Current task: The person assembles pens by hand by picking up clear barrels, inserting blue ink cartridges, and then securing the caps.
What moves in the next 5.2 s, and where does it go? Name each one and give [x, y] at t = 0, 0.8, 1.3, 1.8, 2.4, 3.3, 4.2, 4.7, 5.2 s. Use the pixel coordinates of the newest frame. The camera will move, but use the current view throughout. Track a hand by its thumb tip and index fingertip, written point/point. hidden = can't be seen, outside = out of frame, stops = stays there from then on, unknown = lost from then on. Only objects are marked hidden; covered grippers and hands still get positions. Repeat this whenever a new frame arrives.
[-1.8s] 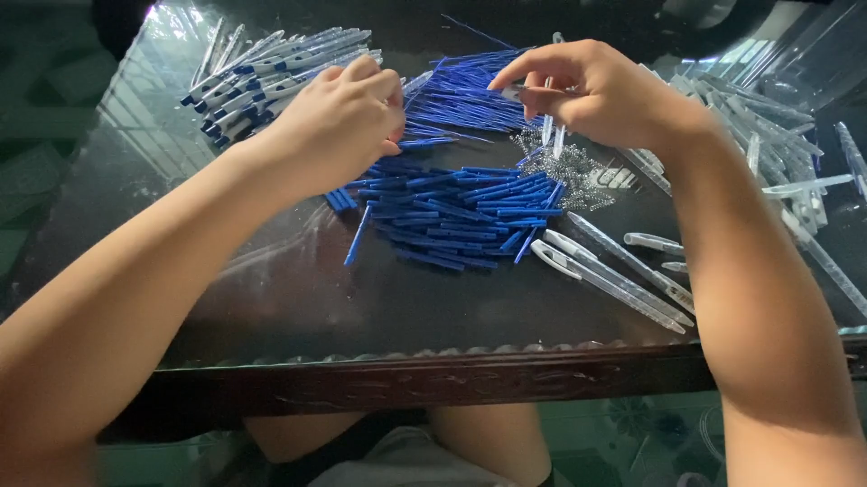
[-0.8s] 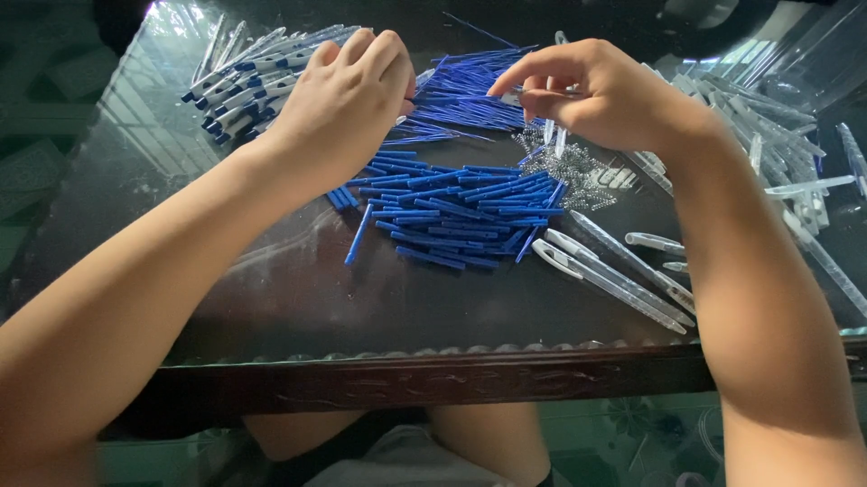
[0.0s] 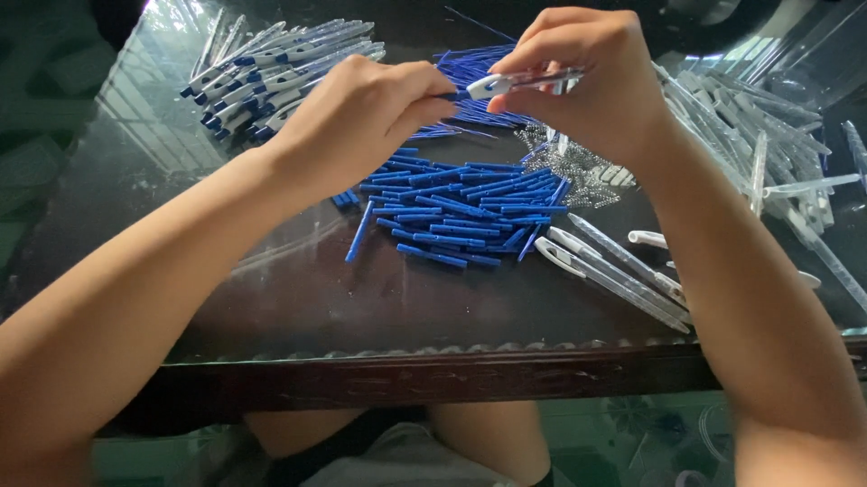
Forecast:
clear pen barrel with white clip: [526, 81] [509, 92] [355, 33] [325, 54] hidden hidden hidden hidden hidden
clear pen barrel with white clip: hidden hidden hidden [648, 158] [637, 151] [625, 131] [636, 93] [615, 99] [599, 68]
blue ink cartridge: [458, 95] [482, 95] hidden hidden hidden hidden hidden hidden hidden
left hand: [442, 111]/[450, 95] [467, 115]/[424, 113] [335, 42]/[341, 60] [296, 82]/[259, 97] [430, 148]/[438, 144] [440, 150]/[430, 144] [444, 148]/[433, 151] [449, 149]/[429, 153] [511, 169]/[494, 123]
right hand: [487, 102]/[494, 75] [479, 108]/[481, 84] [557, 82]/[555, 25] [625, 144]/[633, 143] [613, 137]/[612, 127] [576, 158]/[584, 155] [597, 126]/[591, 125] [577, 122]/[593, 140] [547, 128]/[541, 113]

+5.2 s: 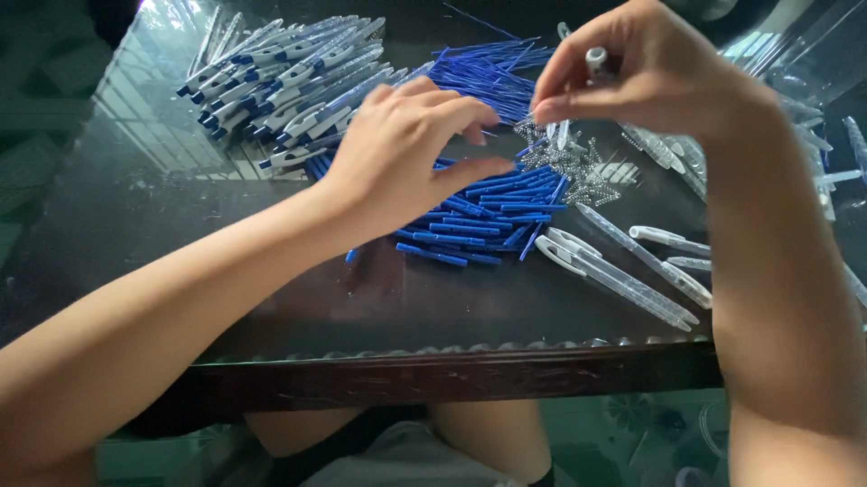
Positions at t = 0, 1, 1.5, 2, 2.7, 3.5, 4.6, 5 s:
clear pen barrel with white clip: [600, 65] [533, 114] [501, 114] hidden hidden [512, 101] [567, 76] [575, 68]
small metal spring: [526, 124] [501, 145] stops
left hand: [511, 169]/[494, 121] [463, 115]/[466, 118] [480, 120]/[479, 119] [495, 133]/[454, 133] [425, 133]/[406, 125] [439, 108]/[440, 100] [418, 138]/[410, 116] [411, 107]/[400, 108]
right hand: [548, 127]/[541, 112] [518, 149]/[494, 122] [488, 131]/[462, 117] [481, 131]/[449, 73] [503, 69]/[492, 81] [476, 119]/[461, 101] [524, 89]/[525, 90] [531, 83]/[531, 84]

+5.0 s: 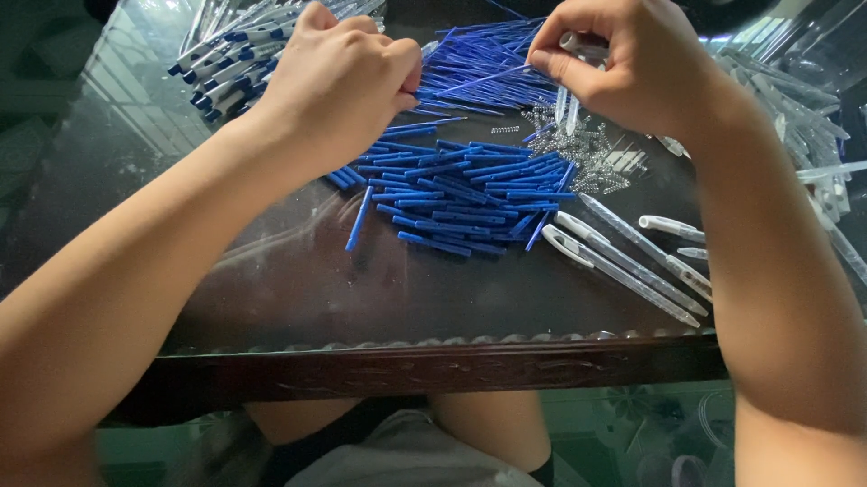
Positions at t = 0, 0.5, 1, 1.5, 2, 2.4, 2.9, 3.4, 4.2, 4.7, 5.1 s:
clear pen barrel with white clip: [585, 47] [588, 42] [590, 38] [574, 41] [582, 35] [556, 49] [531, 42] [506, 66] [502, 77] [342, 203] [294, 211]
thin blue ink refill: [471, 82] [472, 73] [469, 65] [472, 49] [478, 26] [475, 35] [497, 43] [505, 66] [502, 77] hidden hidden
blue plastic pen tube: [410, 96] [415, 85] [415, 75] hidden hidden hidden [446, 54] [442, 75] [467, 190] [485, 271] [485, 271]
left hand: [412, 89]/[401, 89] [410, 85]/[399, 83] [409, 71]/[402, 74] [429, 63]/[459, 46] [406, 25]/[436, 14] [423, 44]/[448, 27] [445, 68]/[487, 25] [444, 75]/[430, 65] [459, 70]/[447, 83] [409, 185]/[417, 130] [347, 185]/[241, 169]
right hand: [539, 63]/[538, 65] [537, 58]/[543, 57] [541, 55]/[535, 51] [519, 76]/[503, 21] [568, 64]/[531, 9] [538, 74]/[501, 18] [517, 57]/[505, 21] [489, 83]/[480, 58] [478, 100]/[466, 68] [582, 41]/[591, 13] [566, 67]/[563, 46]

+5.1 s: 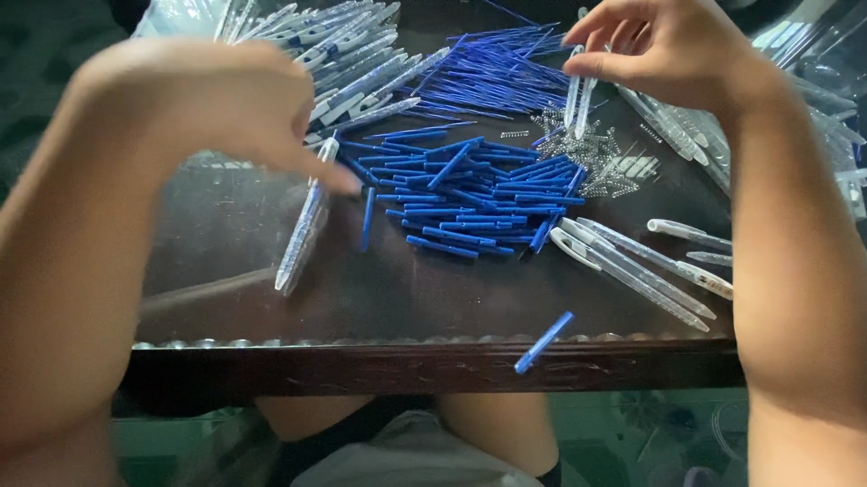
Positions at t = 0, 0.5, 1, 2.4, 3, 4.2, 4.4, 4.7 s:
clear pen barrel with white clip: [306, 216] [241, 160] [232, 139] stops
clear pen barrel with white clip: hidden hidden hidden [610, 89] [632, 70] [583, 60] [583, 54] [577, 53]
left hand: [357, 192]/[256, 175] [260, 150]/[196, 155] [329, 286]/[298, 290] [445, 155]/[440, 156] [489, 128]/[473, 110] [521, 64]/[521, 60] [523, 49]/[526, 41] [524, 46]/[522, 51]
right hand: [575, 75]/[571, 55] [542, 103]/[544, 101] [549, 94]/[550, 89] [611, 91]/[636, 95] [620, 72]/[630, 82] [597, 79]/[578, 62] [599, 73]/[580, 55] [595, 73]/[571, 54]

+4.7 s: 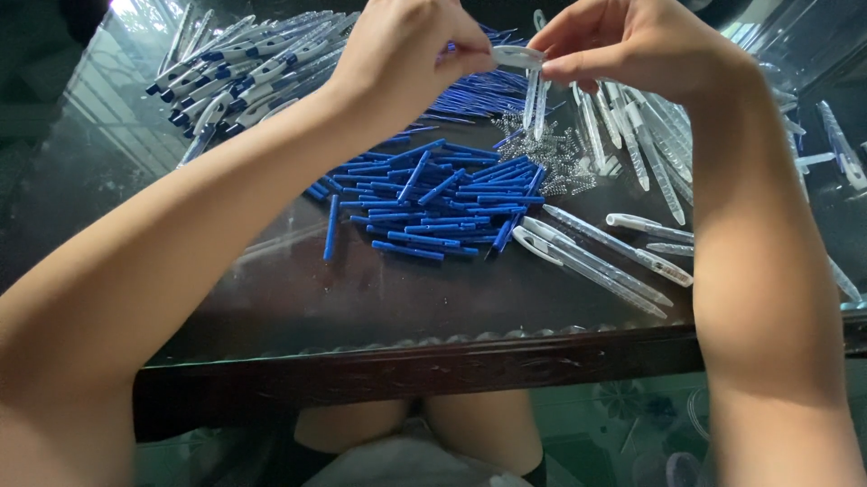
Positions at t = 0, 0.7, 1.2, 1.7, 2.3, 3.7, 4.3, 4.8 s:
clear pen barrel with white clip: [534, 60] [542, 24] [534, 89] [533, 86] [533, 76] [527, 85] [534, 69] [534, 69]
blue ink cartridge: hidden hidden hidden hidden hidden [399, 127] [391, 83] [392, 86]
left hand: [483, 54]/[482, 58] [434, 111]/[440, 103] [449, 116]/[439, 96] [422, 95]/[446, 84] [436, 66]/[454, 56] [391, 152]/[388, 136] [367, 99]/[357, 109] [366, 95]/[362, 108]
right hand: [551, 77]/[529, 61] [538, 21]/[529, 49] [527, 101]/[520, 99] [528, 98]/[518, 93] [531, 86]/[512, 77] [546, 108]/[479, 95] [549, 90]/[489, 74] [548, 93]/[487, 76]

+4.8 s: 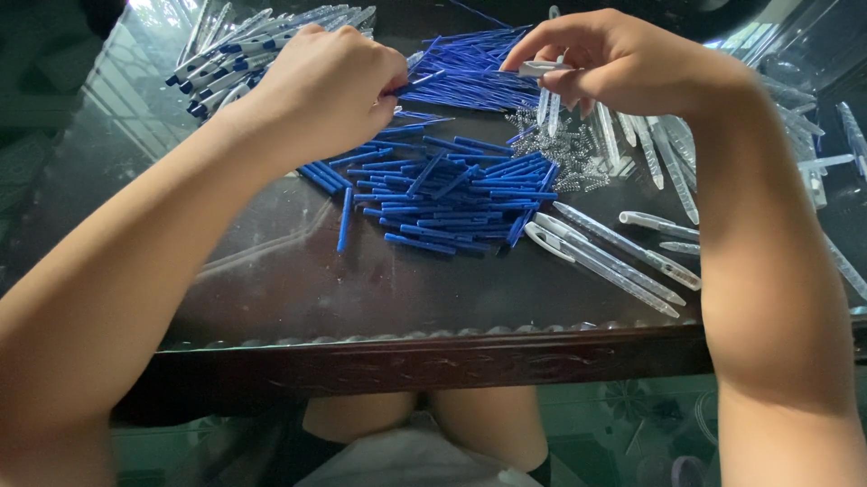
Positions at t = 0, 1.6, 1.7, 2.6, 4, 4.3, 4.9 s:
clear pen barrel with white clip: [555, 69] [502, 67] [501, 64] hidden hidden hidden hidden
clear pen barrel with white clip: [548, 102] [548, 102] [548, 102] [548, 102] [570, 30] [531, 73] [531, 54]
blue ink cartridge: [410, 84] [448, 70] [447, 67] hidden hidden hidden hidden
left hand: [385, 93]/[380, 106] [458, 81]/[419, 81] [456, 79]/[411, 74] [405, 59]/[398, 59] [420, 130]/[386, 113] [421, 134]/[387, 117] [446, 110]/[416, 111]
right hand: [570, 93]/[507, 75] [473, 78]/[469, 57] [475, 79]/[470, 56] [555, 55]/[565, 24] [593, 50]/[581, 46] [522, 113]/[535, 110] [539, 84]/[528, 91]

